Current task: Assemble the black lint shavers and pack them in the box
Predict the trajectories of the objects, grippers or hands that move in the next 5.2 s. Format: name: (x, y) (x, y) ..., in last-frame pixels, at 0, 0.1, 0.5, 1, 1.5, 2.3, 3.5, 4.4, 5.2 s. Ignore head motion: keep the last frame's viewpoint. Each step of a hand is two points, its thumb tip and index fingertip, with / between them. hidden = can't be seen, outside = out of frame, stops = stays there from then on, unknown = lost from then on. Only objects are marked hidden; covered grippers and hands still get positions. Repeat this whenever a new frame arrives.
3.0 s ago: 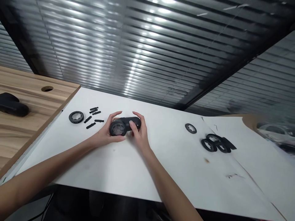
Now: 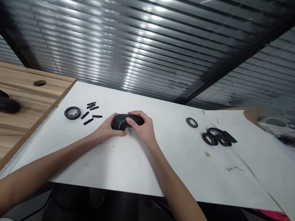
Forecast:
black lint shaver: (127, 121) (127, 121) (127, 121) (128, 122) (134, 133) (134, 128) (131, 131) stops
left hand: (127, 133)/(124, 121) (127, 133)/(124, 121) (126, 133)/(124, 122) (128, 134)/(128, 115) (127, 138)/(138, 126) (121, 136)/(133, 122) (119, 133)/(135, 123) (121, 131)/(138, 122) (125, 132)/(135, 122)
right hand: (126, 117)/(128, 116) (126, 117)/(128, 116) (127, 116)/(128, 115) (143, 107)/(134, 110) (148, 108)/(139, 121) (159, 105)/(149, 117) (140, 110)/(135, 109) (142, 110)/(135, 112) (140, 108)/(131, 118)

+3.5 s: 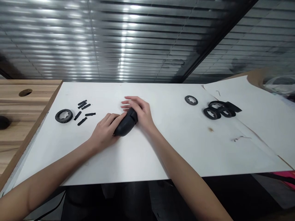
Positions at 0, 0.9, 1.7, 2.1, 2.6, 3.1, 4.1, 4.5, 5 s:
black lint shaver: (126, 123) (127, 121) (128, 122) (130, 121) (127, 122) (127, 123) (115, 107) stops
left hand: (116, 127)/(128, 113) (116, 125)/(130, 111) (121, 125)/(129, 113) (121, 126)/(128, 114) (121, 126)/(128, 114) (119, 126)/(128, 114) (109, 103)/(110, 105) (103, 101)/(111, 110) (101, 99)/(108, 99)
right hand: (131, 99)/(126, 99) (134, 98)/(127, 102) (131, 96)/(125, 109) (133, 96)/(128, 111) (130, 98)/(128, 112) (133, 99)/(127, 113) (117, 110)/(120, 99) (117, 117)/(119, 102) (118, 115)/(121, 99)

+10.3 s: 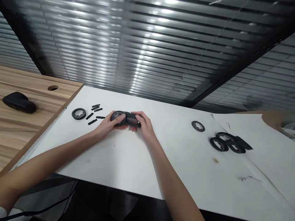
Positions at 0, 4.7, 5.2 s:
right hand: (135, 115)/(131, 115) (182, 136)/(160, 119) (137, 116)/(136, 112)

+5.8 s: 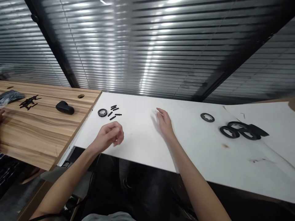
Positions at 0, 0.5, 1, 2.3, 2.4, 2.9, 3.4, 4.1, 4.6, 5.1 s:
black lint shaver: (65, 108) (65, 108) (65, 108) (65, 108) (65, 108) (65, 108) (65, 108) (67, 108) (125, 106) (142, 117)
left hand: (120, 128)/(117, 134) (134, 115)/(130, 119) (135, 117)/(134, 123) (145, 176)/(159, 175) (134, 145)/(136, 150) (128, 143)/(131, 131) (122, 138)/(124, 129) (65, 97)/(63, 98) (126, 102)/(128, 103) (145, 114)/(146, 114)
right hand: (157, 113)/(156, 110) (166, 110)/(161, 110) (167, 110)/(162, 111) (163, 112)/(160, 111) (159, 114)/(158, 113) (158, 118)/(165, 127) (151, 118)/(151, 120) (150, 118)/(149, 118) (154, 116)/(153, 117) (172, 114)/(170, 113)

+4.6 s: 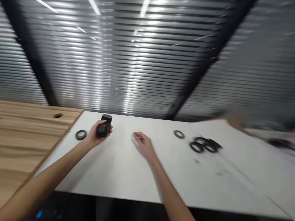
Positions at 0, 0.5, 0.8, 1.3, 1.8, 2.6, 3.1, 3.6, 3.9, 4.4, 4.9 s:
black lint shaver: (104, 126) (122, 137) (122, 137) (121, 136) (121, 134) (124, 137) (124, 139) (123, 139) (124, 140) (124, 144) (124, 147)
black plastic ring cap: (196, 147) (196, 147) (197, 145) (197, 142) (137, 123) (132, 132) (130, 131) (131, 133) (132, 134) (135, 138) (135, 140)
left hand: (105, 122)/(108, 122) (125, 134)/(126, 134) (126, 134)/(126, 133) (127, 133)/(125, 133) (121, 125)/(123, 127) (124, 129)/(129, 134) (123, 130)/(128, 129) (124, 130)/(128, 136) (125, 131)/(129, 129) (128, 135)/(132, 133) (128, 136)/(128, 130)
right hand: (133, 136)/(133, 136) (149, 133)/(147, 132) (190, 140)/(193, 141) (184, 134)/(191, 140) (139, 118)/(136, 123) (131, 122)/(127, 127) (130, 124)/(127, 128) (130, 124)/(131, 131) (132, 122)/(128, 129) (130, 122)/(123, 131) (128, 127)/(122, 126)

